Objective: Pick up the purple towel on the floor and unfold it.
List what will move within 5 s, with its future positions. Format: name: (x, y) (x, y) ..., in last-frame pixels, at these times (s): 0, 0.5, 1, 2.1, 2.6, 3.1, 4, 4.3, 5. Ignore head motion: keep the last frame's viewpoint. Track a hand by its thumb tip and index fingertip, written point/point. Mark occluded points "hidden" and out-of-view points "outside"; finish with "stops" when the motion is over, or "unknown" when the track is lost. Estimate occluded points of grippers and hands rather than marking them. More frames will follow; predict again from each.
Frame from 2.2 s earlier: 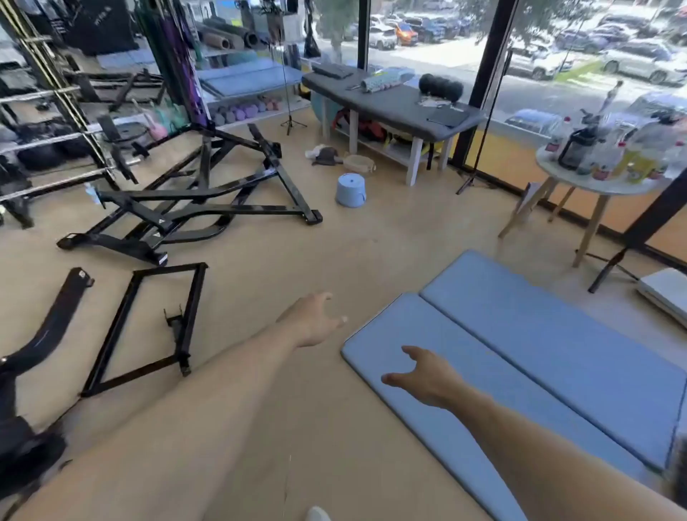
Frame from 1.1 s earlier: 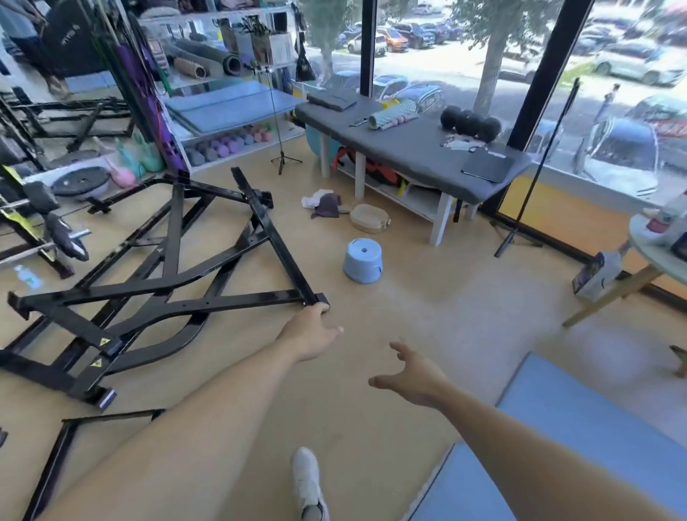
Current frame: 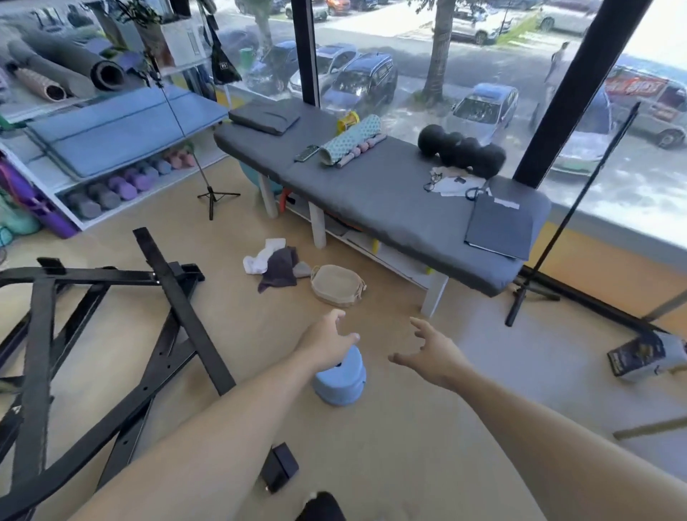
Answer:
purple towel: (279, 270) (279, 270) (279, 270) (285, 268) (292, 249) (331, 220) (368, 219) (361, 211) (357, 226)
left hand: (359, 334)/(344, 313) (340, 212)/(330, 204) (333, 166)/(324, 164) (281, 251)/(277, 246) (288, 220)/(290, 228) (334, 196)/(334, 195) (367, 192)/(365, 193) (362, 192)/(366, 188) (348, 162)/(346, 165)
right hand: (389, 355)/(411, 316) (365, 217)/(384, 198) (346, 164)/(358, 155) (290, 267)/(292, 268) (287, 224)/(285, 227) (336, 211)/(341, 206) (370, 200)/(376, 193) (369, 191)/(371, 191) (374, 238)/(371, 238)

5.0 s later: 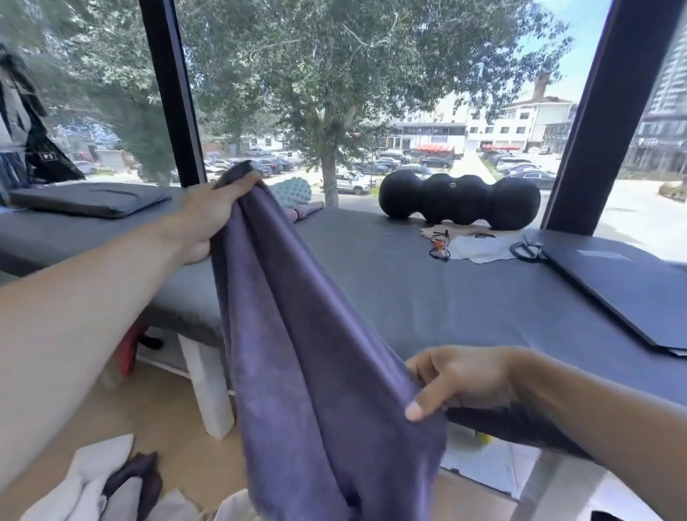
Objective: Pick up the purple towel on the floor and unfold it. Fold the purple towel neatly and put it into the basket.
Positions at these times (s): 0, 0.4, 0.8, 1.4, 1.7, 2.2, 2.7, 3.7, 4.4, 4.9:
purple towel: (317, 376) (410, 332) (394, 338) (405, 315) (399, 299) (423, 320) (409, 291) (339, 343) stops
left hand: (264, 168)/(259, 187) (260, 214)/(262, 230) (284, 235)/(265, 239) (314, 260)/(301, 245) (535, 410)/(530, 338) unknown
right hand: (410, 419)/(390, 420) (523, 267)/(529, 276) (483, 273)/(489, 275) (509, 274)/(530, 279) (518, 289)/(532, 287) (565, 262)/(561, 260) (440, 183)/(438, 181) (306, 259)/(304, 252) (324, 266)/(338, 267) (311, 249)/(318, 254)

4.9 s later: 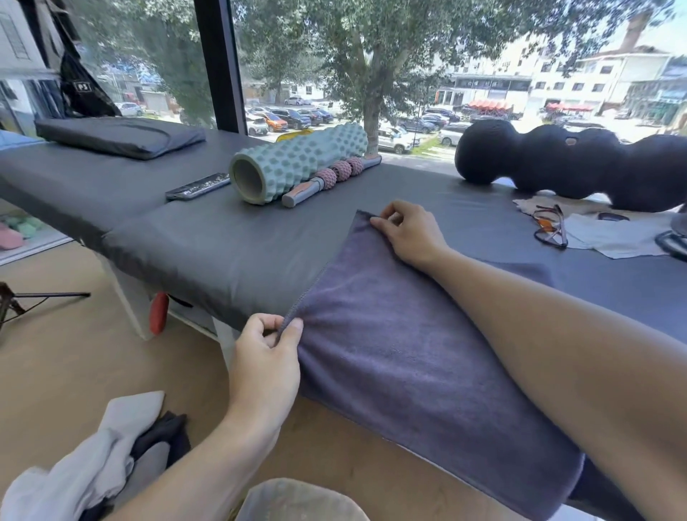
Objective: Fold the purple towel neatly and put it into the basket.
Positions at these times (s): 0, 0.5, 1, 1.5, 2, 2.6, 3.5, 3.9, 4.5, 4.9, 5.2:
purple towel: (419, 360) (428, 356) (423, 337) (434, 301) (442, 332) (415, 321) (418, 331) (477, 341) (429, 299) (434, 302) (435, 193)
left hand: (293, 315)/(289, 328) (294, 316)/(284, 290) (503, 482)/(536, 408) (423, 343)/(427, 358) (439, 387)/(413, 319) (482, 475)/(492, 363) (436, 440)/(484, 387) (384, 355)/(400, 358) (324, 256)/(323, 263) (348, 284)/(325, 291) (331, 185)/(323, 172)
right hand: (373, 219)/(382, 226) (397, 236)/(424, 239) (510, 268)/(551, 269) (578, 270)/(560, 272) (518, 304)/(524, 294) (487, 279)/(486, 279) (578, 349)/(489, 320) (670, 341)/(666, 356) (508, 261)/(510, 267) (488, 274)/(506, 275) (528, 186)/(545, 173)

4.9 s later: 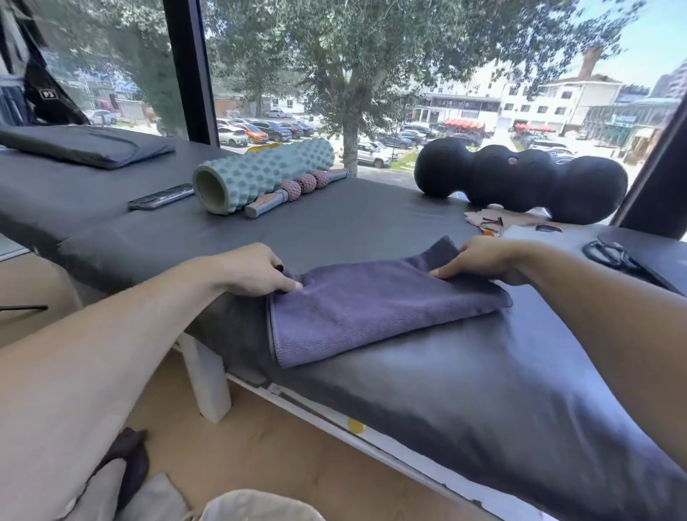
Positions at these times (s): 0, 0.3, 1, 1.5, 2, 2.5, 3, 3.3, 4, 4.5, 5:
purple towel: (381, 304) (375, 203) (389, 300) (406, 299) (405, 295) (340, 318) (348, 302) (355, 299) (361, 291) (363, 300) (367, 311)
left hand: (300, 288)/(278, 295) (280, 194)/(269, 182) (373, 310)/(372, 271) (410, 282)/(394, 254) (339, 267)/(345, 258) (275, 268)/(281, 243) (274, 259)/(302, 225) (350, 298)/(345, 263) (338, 261)/(346, 262) (310, 303)/(329, 270) (333, 296)/(338, 318)
right hand: (431, 277)/(448, 278) (460, 197)/(471, 185) (426, 310)/(409, 272) (458, 289)/(496, 296) (439, 227)/(437, 228) (294, 276)/(308, 290) (351, 280)/(409, 304) (352, 300)/(379, 287) (379, 281)/(373, 277) (407, 292)/(391, 284) (406, 267)/(400, 286)

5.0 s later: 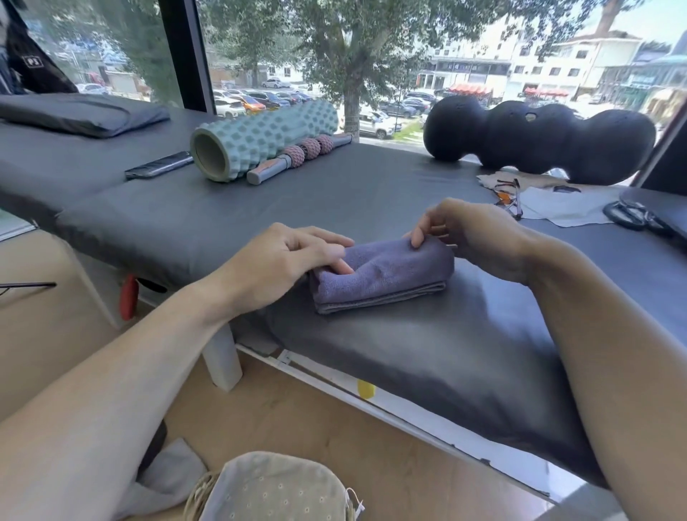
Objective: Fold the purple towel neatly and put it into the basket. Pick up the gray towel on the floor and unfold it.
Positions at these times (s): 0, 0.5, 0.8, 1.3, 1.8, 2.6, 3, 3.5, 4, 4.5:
purple towel: (381, 274) (377, 228) (377, 257) (373, 253) (360, 234) (146, 421) (244, 517) outside stops
gray towel: (163, 479) (163, 479) (163, 479) (163, 479) (163, 479) (163, 479) (163, 479) (163, 479) (163, 479) outside
left hand: (345, 259)/(351, 281) (349, 257)/(353, 186) (362, 288)/(350, 214) (349, 273)/(347, 242) (350, 296)/(344, 254) (134, 476)/(136, 408) (180, 412)/(177, 377) (177, 431)/(177, 399) (181, 429)/(179, 398) (55, 444)/(80, 407)
right hand: (422, 228)/(415, 248) (400, 246)/(413, 212) (397, 271)/(389, 204) (389, 280)/(407, 240) (392, 228)/(392, 196) (139, 409)/(147, 387) (247, 509)/(254, 500) (245, 510)/(247, 510) outside (148, 506)/(140, 497)

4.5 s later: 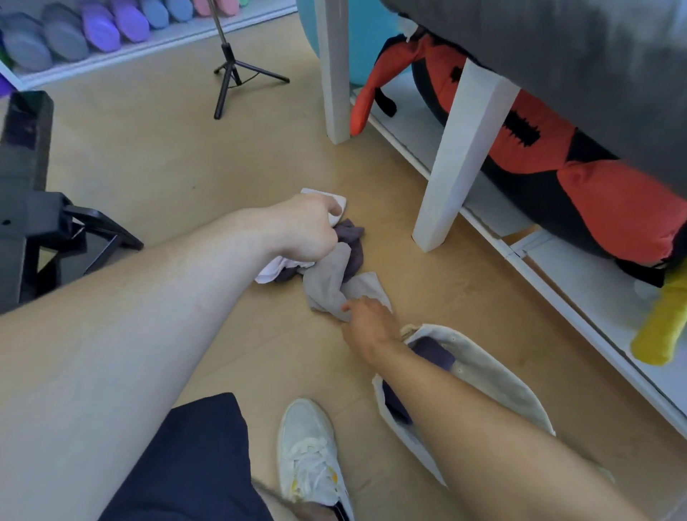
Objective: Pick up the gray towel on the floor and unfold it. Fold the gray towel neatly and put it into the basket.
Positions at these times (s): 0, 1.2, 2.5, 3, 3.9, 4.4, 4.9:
gray towel: (341, 285) (506, 218) (648, 375) outside outside outside outside
left hand: (323, 234)/(342, 206) outside/(664, 79) outside outside outside outside outside
right hand: (354, 319)/(347, 307) outside/(566, 144) outside unknown

